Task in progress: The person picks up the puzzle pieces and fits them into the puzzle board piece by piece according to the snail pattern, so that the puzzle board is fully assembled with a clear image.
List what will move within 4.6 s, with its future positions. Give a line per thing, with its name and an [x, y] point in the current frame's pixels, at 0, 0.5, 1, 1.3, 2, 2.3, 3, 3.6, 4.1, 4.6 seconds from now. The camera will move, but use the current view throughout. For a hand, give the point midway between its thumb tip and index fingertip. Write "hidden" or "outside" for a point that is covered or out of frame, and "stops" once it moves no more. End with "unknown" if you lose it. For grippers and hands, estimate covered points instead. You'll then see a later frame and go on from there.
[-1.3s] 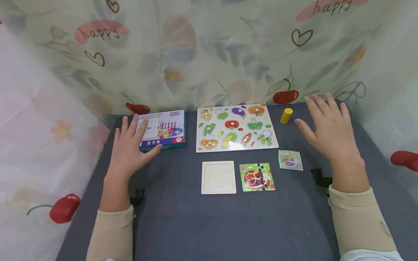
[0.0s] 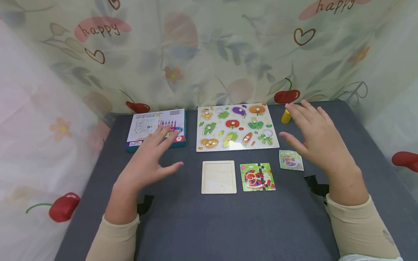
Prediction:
left hand: [181, 148] [188, 153] [195, 157] [201, 162] [205, 172] stops
right hand: [281, 122] [270, 129] [259, 136] [253, 141] [243, 155] [241, 161] [243, 168] stops

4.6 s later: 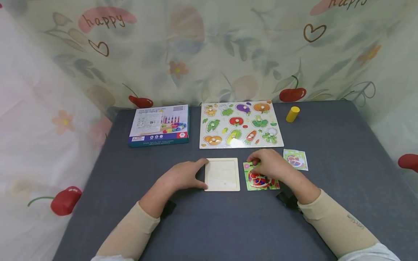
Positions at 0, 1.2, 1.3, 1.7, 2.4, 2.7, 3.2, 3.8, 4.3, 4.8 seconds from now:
green corner puzzle piece with pink flower: [248, 166] [255, 151] [255, 149] [246, 151] [221, 157] [215, 159] [212, 161] [213, 166] stops
right hand: [248, 166] [256, 152] [255, 150] [247, 150] [223, 157] [217, 158] [213, 160] [214, 164] stops

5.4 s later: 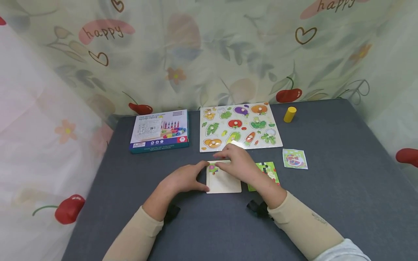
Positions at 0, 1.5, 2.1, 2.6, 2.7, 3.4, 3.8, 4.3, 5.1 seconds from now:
right hand: [215, 160] [251, 140] [261, 139] [263, 146] [264, 149] [258, 163] stops

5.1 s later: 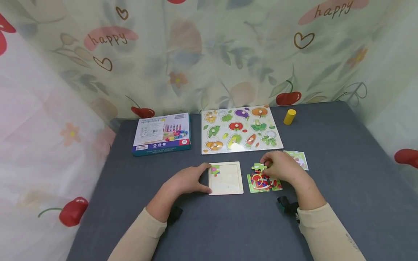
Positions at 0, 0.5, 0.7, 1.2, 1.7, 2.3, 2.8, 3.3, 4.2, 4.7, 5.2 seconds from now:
green edge puzzle piece with red marks: [259, 167] [264, 159] [266, 155] [261, 151] [242, 155] [225, 162] [222, 165] [222, 167] stops
right hand: [259, 167] [266, 160] [268, 156] [263, 154] [245, 156] [228, 162] [223, 165] [224, 166] [225, 167] stops

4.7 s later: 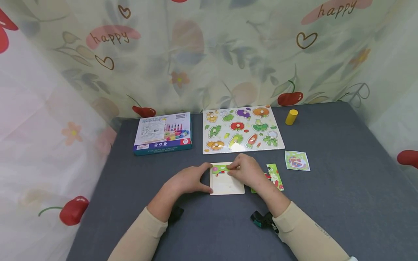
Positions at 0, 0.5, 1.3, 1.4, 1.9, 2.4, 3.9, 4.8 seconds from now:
right hand: [227, 168] [226, 169] [232, 161] [234, 161] [245, 156] [266, 151] [285, 153] [277, 161]

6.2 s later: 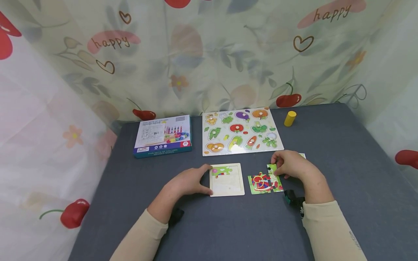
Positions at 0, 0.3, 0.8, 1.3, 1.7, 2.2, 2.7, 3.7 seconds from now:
light green corner puzzle piece: [272, 168] [273, 169] [273, 165] [277, 154] [280, 148] [271, 147] [253, 152] [233, 161]
right hand: [270, 168] [270, 168] [272, 163] [278, 153] [280, 148] [275, 149] [256, 153] [234, 158]

